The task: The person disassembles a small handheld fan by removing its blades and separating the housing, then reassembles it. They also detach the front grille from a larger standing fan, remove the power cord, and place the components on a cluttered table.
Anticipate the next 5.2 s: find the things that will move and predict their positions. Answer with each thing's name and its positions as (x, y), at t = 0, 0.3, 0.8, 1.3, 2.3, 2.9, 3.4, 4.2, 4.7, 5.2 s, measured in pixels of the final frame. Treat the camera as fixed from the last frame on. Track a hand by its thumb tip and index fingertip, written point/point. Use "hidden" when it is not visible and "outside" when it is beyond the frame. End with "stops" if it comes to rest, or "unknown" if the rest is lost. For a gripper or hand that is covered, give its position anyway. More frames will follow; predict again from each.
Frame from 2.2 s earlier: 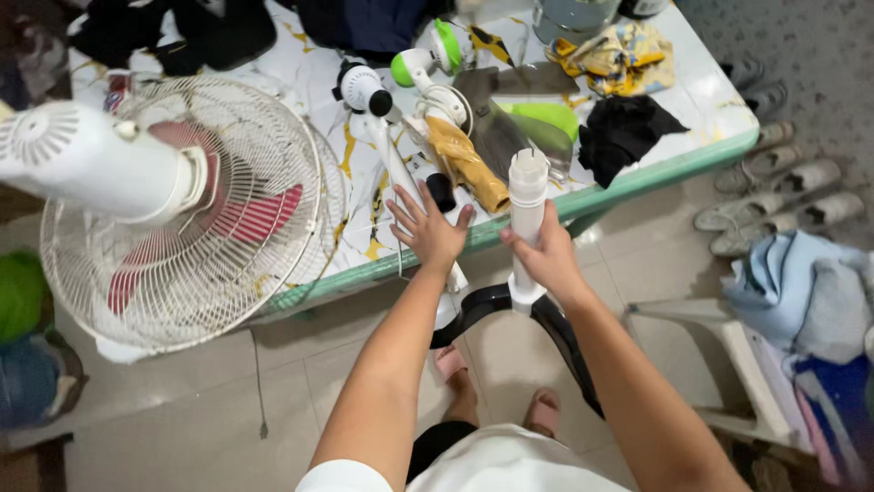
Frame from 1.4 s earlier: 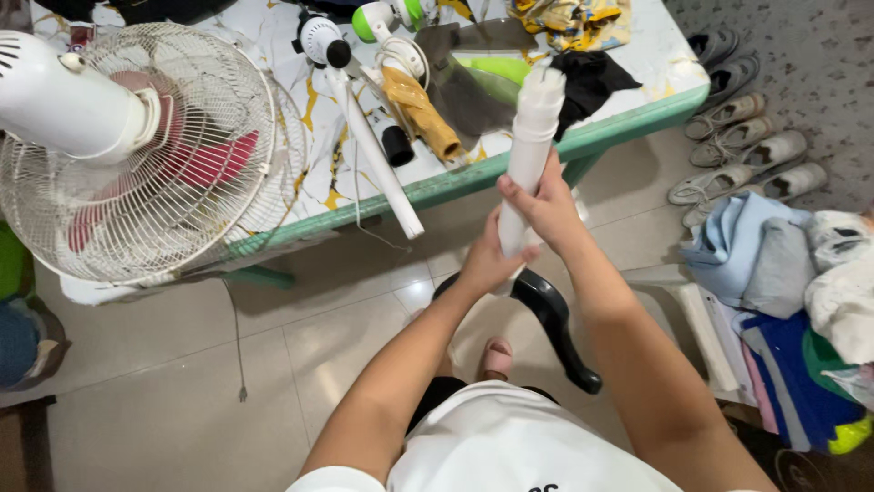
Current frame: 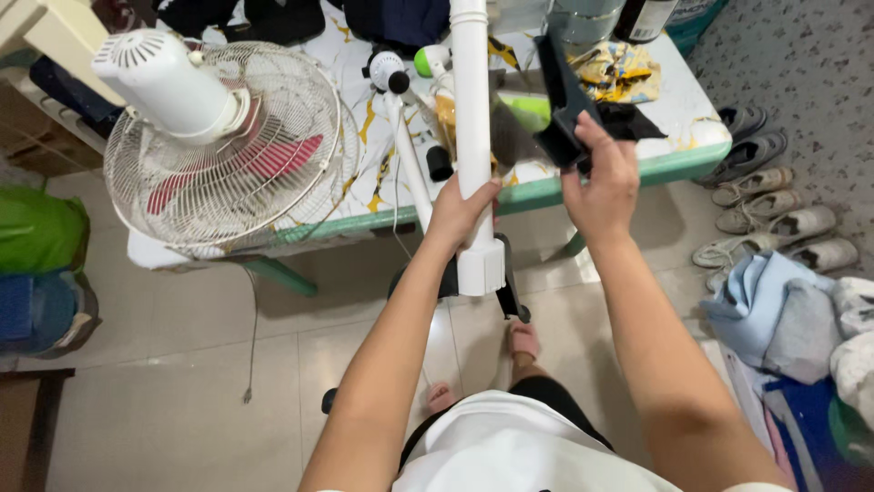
thick white plastic stand column: (474, 144) (490, 108) (481, 90) (445, 47) (527, 14) outside (537, 78) (514, 100) stops
curved black base leg: (561, 98) (592, 37) outside outside outside outside outside hidden hidden hidden
curved black base leg: (508, 290) (508, 290) (551, 247) (569, 136) (549, 93) stops
curved black base leg: (402, 282) (402, 282) (402, 282) (453, 232) (537, 151) (546, 71) (517, 69) (482, 111) stops
white power cord with switch: (396, 212) (396, 212) (396, 212) (396, 212) (396, 212) (396, 212) (396, 212) (396, 212) (388, 225) (410, 260)
left hand: (496, 186)/(489, 182) (515, 144)/(507, 147) (513, 114)/(503, 120) (467, 34)/(459, 43) (539, 66)/(508, 54) outside/(494, 6) (511, 118)/(517, 86) (465, 176)/(462, 151) (404, 251)/(401, 231) (406, 223)/(410, 211)
right hand: (574, 167)/(581, 134) (570, 161)/(559, 141) (528, 156)/(520, 173) (560, 98)/(555, 101) (541, 106)/(559, 50) (591, 58)/outside (552, 99)/(552, 92) (550, 133)/(560, 93) (438, 248)/(427, 236) (404, 305)/(425, 278)

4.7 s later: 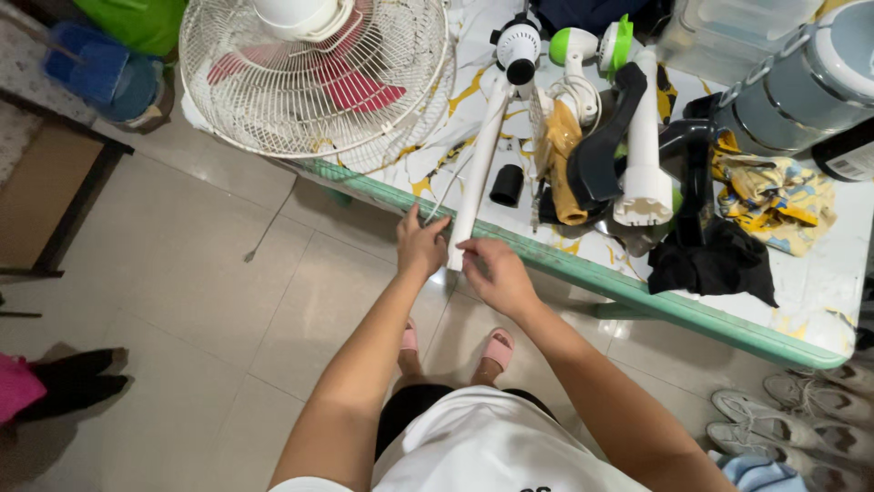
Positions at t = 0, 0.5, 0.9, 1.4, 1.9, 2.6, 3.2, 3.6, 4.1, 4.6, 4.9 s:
white power cord with switch: (440, 205) (432, 249) (432, 232) (409, 253) (579, 412) (521, 447) outside outside outside outside (440, 432)
left hand: (441, 240)/(449, 218) (456, 216)/(468, 203) (434, 219)/(444, 191) (442, 272)/(456, 284) (568, 393)/(578, 339) (489, 290)/(496, 312) outside/(495, 477) (537, 467)/(534, 450) outside/(506, 462) (501, 450)/(510, 438) (486, 341)/(493, 342)
right hand: (469, 268)/(464, 249) (416, 289)/(451, 269) (420, 264)/(429, 258) (516, 232)/(521, 209) (553, 413)/(545, 419) outside (703, 483)/(777, 491) outside (526, 466)/(522, 472) (532, 445)/(543, 426) (447, 408)/(441, 409)

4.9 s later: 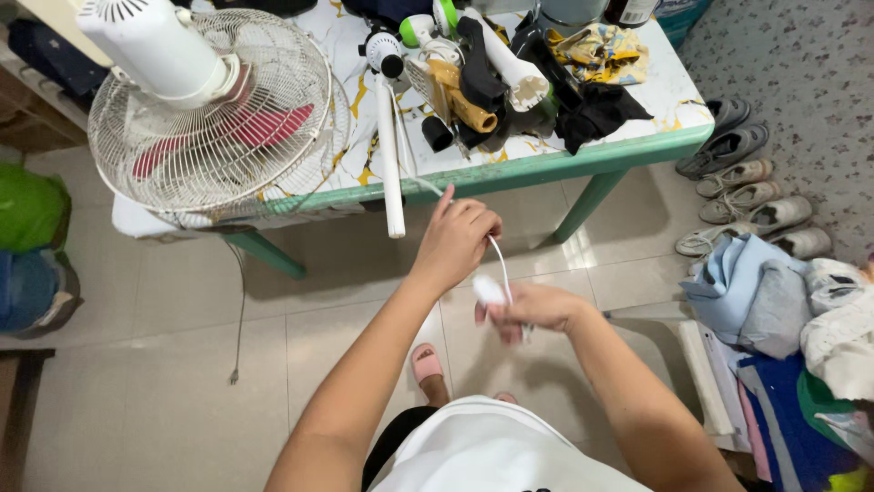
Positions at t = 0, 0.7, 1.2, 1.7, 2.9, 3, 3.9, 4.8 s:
white power cord with switch: (494, 284) (433, 171) (440, 30) (400, 53) (414, 78) (413, 67) (370, 65) (380, 78)
small fan motor on thin white pole: (388, 139) (388, 139) (388, 139) (394, 118) (381, 132) (380, 129) (383, 142) (386, 145)
left hand: (486, 237)/(491, 231) (418, 146)/(426, 131) (423, 99)/(424, 88) (392, 66)/(392, 57) (402, 82)/(399, 64) (406, 82)/(401, 61) (367, 69)/(362, 80) (373, 67)/(372, 79)
right hand: (487, 302)/(482, 317) (435, 149)/(429, 193) outside (398, 79)/(421, 85) (402, 90)/(398, 96) (401, 63)/(393, 74) (431, 81)/(426, 73) (377, 57)/(372, 58)

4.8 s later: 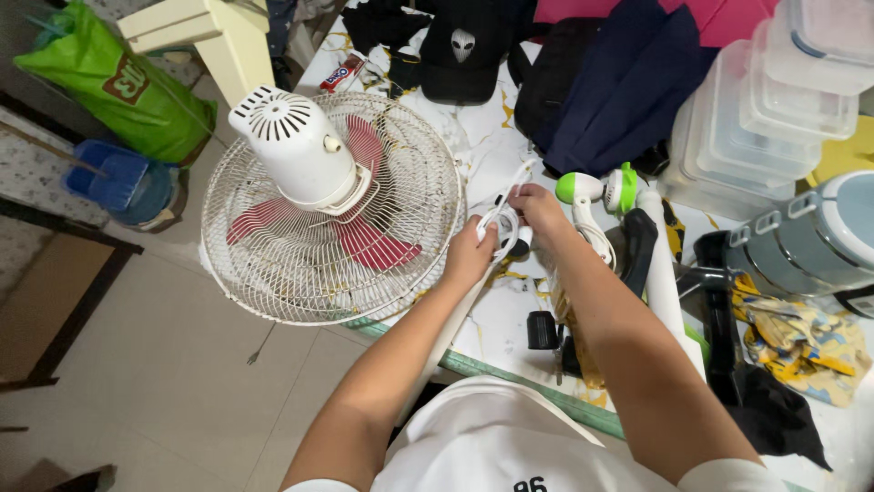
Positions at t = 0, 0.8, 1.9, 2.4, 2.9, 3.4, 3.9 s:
white power cord with switch: (498, 230) (490, 222) (484, 245) (482, 239) (489, 238) (485, 237) (468, 258)
small fan motor on thin white pole: (467, 301) (467, 296) (460, 286) (458, 284) (465, 280) (457, 287) (439, 298)
left hand: (493, 227)/(487, 233) (489, 210)/(480, 213) (472, 234)/(474, 236) (468, 222)/(481, 227) (478, 225)/(488, 227) (491, 215)/(493, 218) (468, 230)/(484, 235)
right hand: (508, 201)/(505, 195) (536, 242)/(536, 224) (510, 250)/(498, 241) (510, 250)/(506, 252) (501, 251)/(499, 263) (491, 315)/(490, 328) (479, 309)/(480, 311)

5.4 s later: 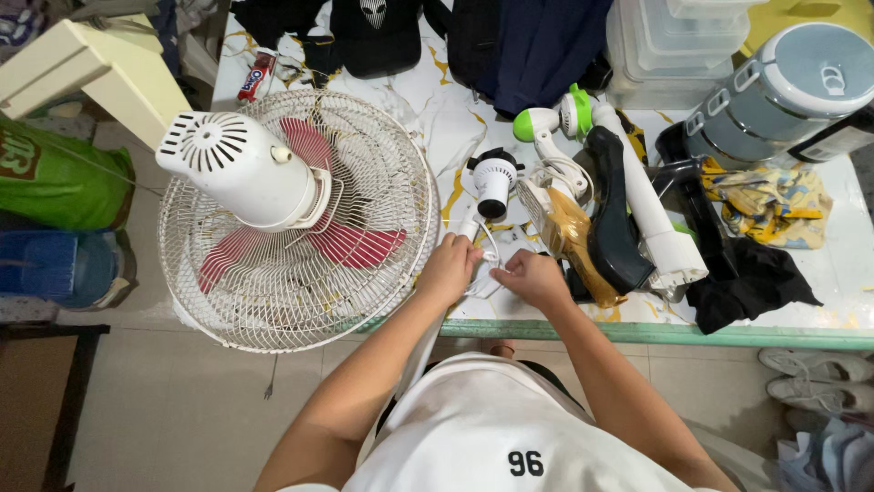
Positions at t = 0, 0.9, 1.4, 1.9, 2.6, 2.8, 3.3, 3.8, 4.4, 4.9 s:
white power cord with switch: (481, 271) (494, 284) (496, 282) (465, 281) (475, 278) stops
small fan motor on thin white pole: (455, 267) (456, 273) (452, 246) (445, 262) (443, 271) stops
black cloth: (751, 280) (751, 280) (751, 280) (751, 280) (751, 280) (751, 280) (810, 286) (581, 318) (417, 346) (351, 280)
left hand: (479, 252)/(468, 251) (487, 271)/(488, 265) (474, 290)/(491, 257) (443, 285)/(436, 284) (665, 345)/(682, 326) (716, 370)/(728, 353) (755, 351)/(748, 309) (581, 345)/(589, 328) (355, 361)/(364, 347) (281, 294)/(285, 279)
right hand: (493, 277)/(511, 268) (515, 295)/(527, 283) (505, 300)/(521, 272) (458, 288)/(464, 285) (710, 312)/(716, 314) (728, 316)/(764, 286) (850, 310)/(873, 300) (593, 313)/(587, 275) (388, 312)/(398, 340) (310, 252)/(313, 235)

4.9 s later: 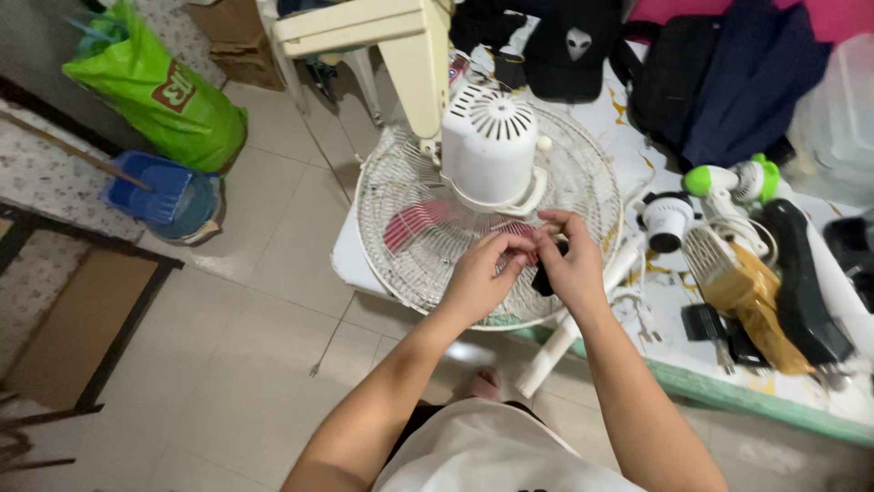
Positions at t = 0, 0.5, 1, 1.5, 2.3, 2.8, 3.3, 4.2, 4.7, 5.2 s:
black cloth: (548, 271) (505, 238) (472, 247) (479, 286) (520, 325) (509, 301) (525, 302) (488, 332) (580, 128) (680, 31)
large white fan with red blades: (489, 198) (489, 198) (489, 198) (489, 198) (489, 198) (489, 198) (491, 186) (417, 226) (455, 178) (518, 133)
left hand: (524, 260)/(529, 248) (463, 194)/(469, 176) (397, 176)/(407, 164) (412, 191)/(422, 179) (436, 221)/(447, 207) (451, 281)/(461, 241) (428, 300)/(451, 248) (341, 333)/(369, 238) (358, 173)/(384, 93) (486, 32)/outside
right hand: (542, 233)/(545, 219) (490, 193)/(489, 196) (461, 202)/(466, 199) (470, 236)/(482, 233) (519, 273)/(528, 278) (469, 291)/(499, 257) (498, 318)/(490, 260) (405, 360)/(417, 277) (478, 176)/(498, 113) (589, 52)/(613, 26)

